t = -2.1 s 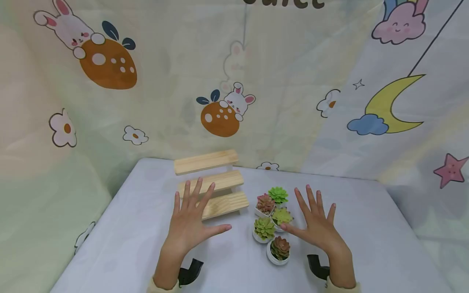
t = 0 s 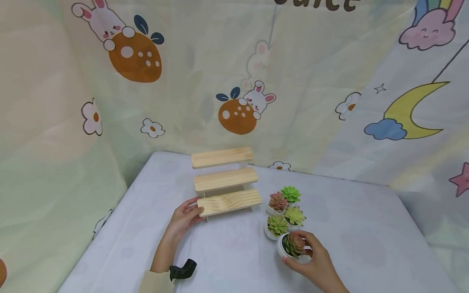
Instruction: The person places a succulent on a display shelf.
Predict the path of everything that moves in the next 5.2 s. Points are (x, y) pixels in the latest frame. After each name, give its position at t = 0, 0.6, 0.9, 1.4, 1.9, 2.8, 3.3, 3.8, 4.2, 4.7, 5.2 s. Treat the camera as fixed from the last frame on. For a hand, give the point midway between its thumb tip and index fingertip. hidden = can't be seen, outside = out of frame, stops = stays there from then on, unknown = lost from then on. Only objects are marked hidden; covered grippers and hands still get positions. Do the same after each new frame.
red-green succulent in round white pot: (292, 246) (276, 227) (265, 217) (250, 211) (238, 206) (227, 202) stops
right hand: (289, 244) (273, 229) (262, 219) (248, 212) (235, 207) (225, 203) (223, 201) (222, 201) (227, 204) (241, 205) (260, 208)

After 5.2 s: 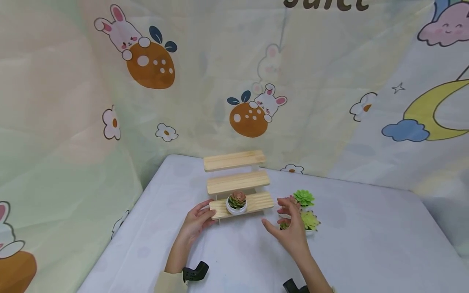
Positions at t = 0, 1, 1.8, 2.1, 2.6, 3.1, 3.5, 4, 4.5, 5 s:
pale yellow-green succulent in white pot: (309, 222) (309, 222) (307, 223) (308, 222) (308, 223) (314, 223) (317, 217) (305, 207) (292, 197) (275, 190)
right hand: (272, 211) (314, 222) (313, 226) (311, 225) (311, 226) (318, 225) (319, 218) (309, 208) (295, 198) (276, 191)

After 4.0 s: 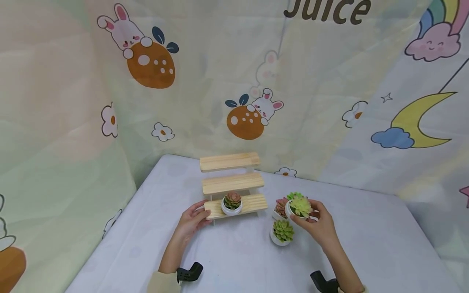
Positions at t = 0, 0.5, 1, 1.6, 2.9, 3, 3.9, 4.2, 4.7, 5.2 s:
pale yellow-green succulent in white pot: (298, 208) (286, 199) (270, 191) (252, 181) (222, 178) stops
right hand: (302, 209) (289, 199) (271, 192) (253, 181) (223, 178) (222, 179) (227, 180) (240, 180) (266, 191) (290, 212)

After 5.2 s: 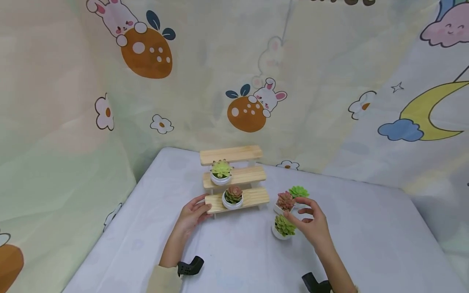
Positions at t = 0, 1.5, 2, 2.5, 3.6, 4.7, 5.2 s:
olive-green succulent in white pot: (284, 227) (284, 226) (282, 217) (277, 205) (264, 182) (251, 170) (251, 168)
right hand: (293, 207) (283, 227) (281, 217) (275, 206) (264, 182) (252, 170) (252, 170)

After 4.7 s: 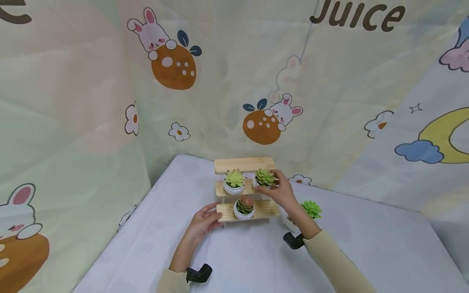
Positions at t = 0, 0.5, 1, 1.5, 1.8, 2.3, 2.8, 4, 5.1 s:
bright green succulent in white pot: (311, 211) (311, 211) (311, 211) (311, 211) (311, 211) (311, 211) (311, 211) (315, 212) (319, 185)
right hand: (264, 180) (264, 181) (268, 183) (280, 187) (296, 193) (327, 207) (321, 219) (316, 216) (321, 186)

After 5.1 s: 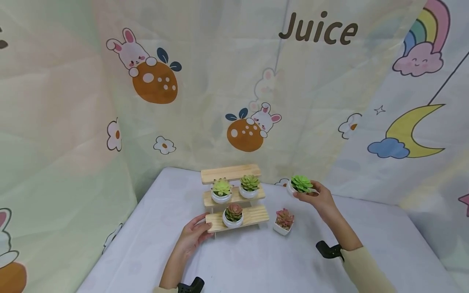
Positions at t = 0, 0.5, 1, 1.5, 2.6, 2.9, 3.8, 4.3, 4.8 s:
bright green succulent in white pot: (300, 186) (288, 172) (267, 163) (242, 163) (223, 161) (221, 162) stops
right hand: (303, 187) (290, 172) (269, 165) (245, 165) (225, 162) (223, 163) (223, 164) (232, 161) (249, 160)

